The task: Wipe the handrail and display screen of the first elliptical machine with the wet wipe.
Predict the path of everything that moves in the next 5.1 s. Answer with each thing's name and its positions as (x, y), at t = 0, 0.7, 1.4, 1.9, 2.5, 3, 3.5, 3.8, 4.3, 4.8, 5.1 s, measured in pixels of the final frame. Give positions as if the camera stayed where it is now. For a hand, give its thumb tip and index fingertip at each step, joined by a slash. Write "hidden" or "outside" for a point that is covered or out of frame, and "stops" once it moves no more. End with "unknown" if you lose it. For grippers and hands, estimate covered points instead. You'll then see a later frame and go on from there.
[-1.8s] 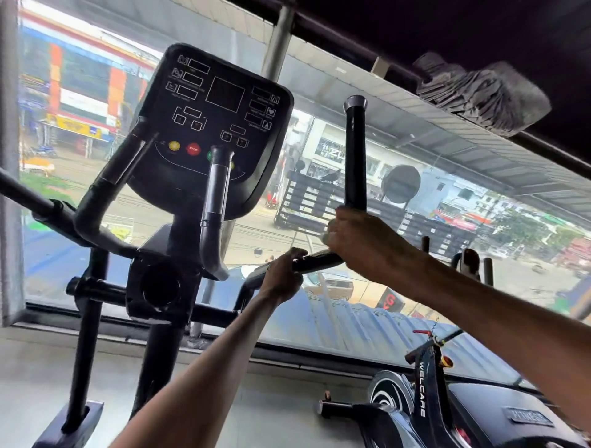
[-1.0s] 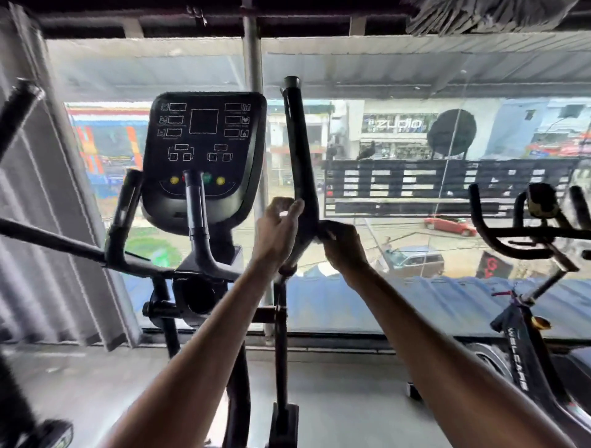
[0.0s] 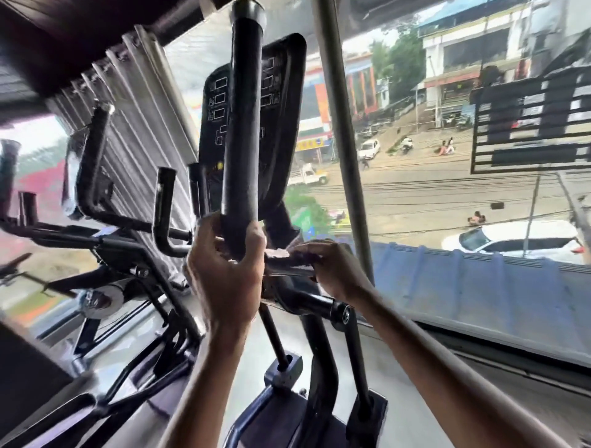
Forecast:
white wet wipe: (280, 253) (299, 255) (314, 253) (284, 243) (271, 198) (267, 185) (264, 118) (264, 112) (286, 225) (164, 329) (126, 330)
left hand: (250, 223)/(241, 223) (231, 214)/(240, 228) (247, 228)/(232, 229) (254, 238)/(249, 233) (231, 205)/(252, 199) (228, 184)/(243, 197) (257, 137)/(258, 162) (250, 140)/(259, 163) (250, 185)/(231, 192) (159, 332)/(149, 318) (129, 310)/(121, 316)
right hand: (307, 258)/(286, 249) (314, 252)/(305, 254) (332, 269)/(316, 255) (298, 251)/(284, 241) (269, 187)/(263, 183) (267, 183)/(262, 182) (267, 120)/(264, 117) (268, 119)/(264, 116) (288, 217)/(293, 221) (176, 320)/(178, 311) (133, 333)/(146, 325)

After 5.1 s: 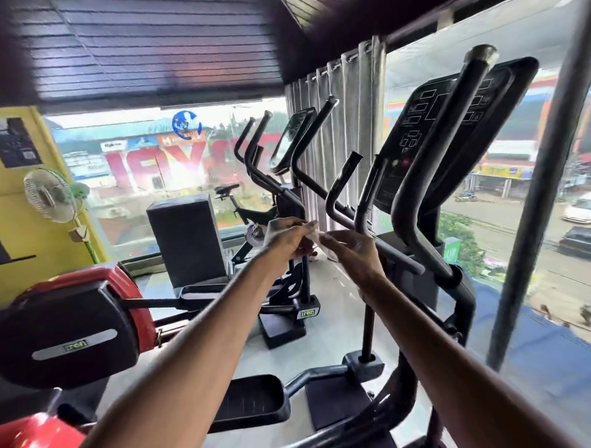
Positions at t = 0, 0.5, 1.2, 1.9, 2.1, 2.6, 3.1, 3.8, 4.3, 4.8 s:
white wet wipe: (314, 235) (316, 219) (329, 221) (367, 182) (385, 164) (371, 165) (373, 158) (373, 162) (369, 167) (366, 173)
left hand: (318, 226)/(312, 228) (324, 207)/(315, 215) (327, 213)/(330, 214) (353, 181)/(351, 179) (367, 158)/(371, 152) (363, 152)/(366, 148) (352, 164)/(356, 149) stops
right hand: (320, 236)/(323, 238) (318, 219)/(319, 219) (337, 211)/(338, 206) (373, 181)/(367, 194) (389, 166)/(388, 167) (365, 173)/(374, 165) (368, 169)/(376, 161) (368, 170)/(376, 166) (366, 175)/(370, 169) (362, 181)/(366, 174)

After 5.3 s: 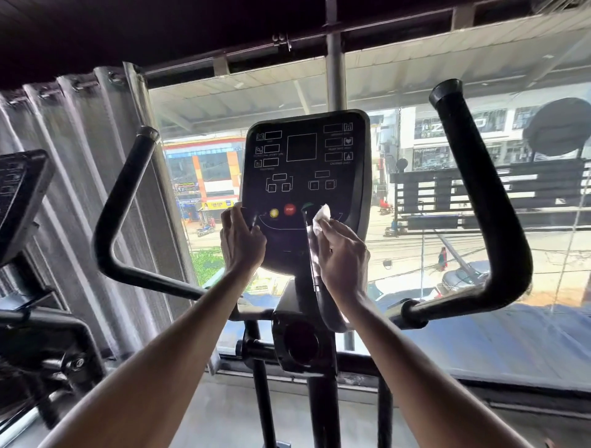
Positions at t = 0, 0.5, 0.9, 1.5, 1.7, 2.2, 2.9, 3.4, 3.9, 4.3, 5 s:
white wet wipe: (321, 217) (320, 228) (324, 237) (310, 261) (330, 238) (333, 256) (316, 271) (327, 282) (330, 296) (342, 296) (339, 308)
left hand: (253, 229)/(243, 206) (279, 214)/(271, 201) (317, 209)/(318, 206) (313, 208)/(318, 206) (313, 207)/(316, 206) (310, 206)/(313, 203) (311, 208)/(314, 204) (314, 210)/(317, 207) stops
right hand: (320, 233)/(320, 221) (318, 250)/(318, 232) (323, 262)/(323, 247) (310, 284)/(310, 272) (327, 254)/(328, 242) (335, 254)/(328, 265) (317, 287)/(316, 269) (323, 299)/(330, 278) (327, 313)/(329, 294) (345, 307)/(348, 295) (350, 322)/(344, 309)

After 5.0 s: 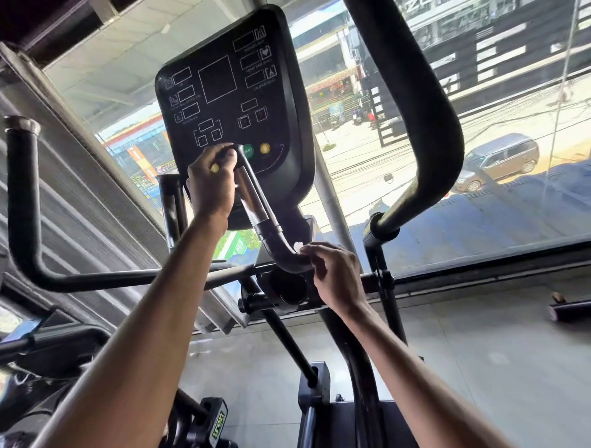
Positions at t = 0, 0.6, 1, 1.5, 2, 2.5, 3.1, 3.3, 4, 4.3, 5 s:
white wet wipe: (299, 248) (317, 248) (318, 248) (318, 249) (319, 250) (327, 268) (319, 273) (301, 279) (252, 230) (259, 252) hidden
left hand: (230, 156)/(236, 146) (242, 158)/(247, 170) (238, 164)/(253, 175) (236, 167)/(251, 177) (246, 184)/(256, 191) (260, 202)/(266, 205) (258, 211)/(271, 213) (257, 216)/(273, 218) (269, 271)/(280, 267) (275, 282)/(296, 275) (321, 281)/(314, 283)
right hand: (314, 258)/(304, 247) (326, 255)/(320, 244) (334, 251)/(327, 241) (337, 250)/(331, 240) (323, 255)/(317, 244) (330, 265)/(334, 259) (315, 269)/(320, 262) (298, 273)/(302, 267) (270, 239)/(252, 228) (277, 262)/(276, 261) (303, 287)/(307, 283)

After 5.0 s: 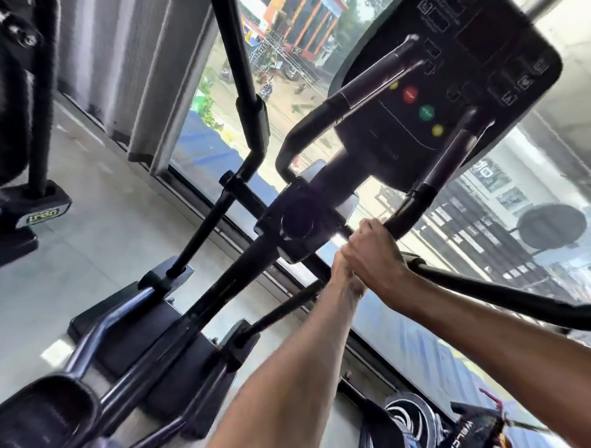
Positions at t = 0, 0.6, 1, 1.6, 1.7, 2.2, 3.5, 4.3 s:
white wet wipe: hidden hidden hidden (400, 210) (395, 205) (435, 168) (484, 108) hidden
left hand: (358, 255)/(362, 254) (330, 250)/(353, 243) (338, 238)/(363, 242) (372, 230)/(376, 234) (373, 229)/(377, 232) (417, 181)/(423, 188) (452, 141)/(456, 142) (442, 177)/(443, 176)
right hand: (356, 248)/(357, 248) (340, 244)/(342, 248) (366, 243)/(366, 251) (413, 223)/(406, 208) (413, 221)/(404, 209) (474, 188)/(447, 162) (488, 136)/(486, 115) (431, 219)/(415, 221)

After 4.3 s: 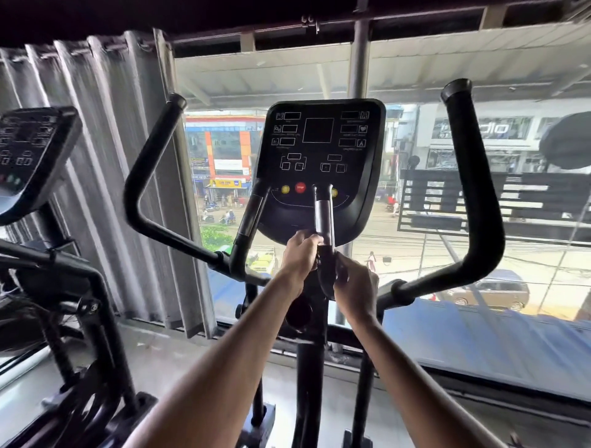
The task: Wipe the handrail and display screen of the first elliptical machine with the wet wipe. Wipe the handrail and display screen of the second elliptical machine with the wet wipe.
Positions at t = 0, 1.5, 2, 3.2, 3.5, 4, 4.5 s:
left hand: (320, 238)/(325, 235) (332, 274)/(325, 277) (257, 370)/(270, 369) unknown
right hand: (339, 264)/(331, 273) (354, 305)/(349, 307) (278, 374)/(270, 371) unknown

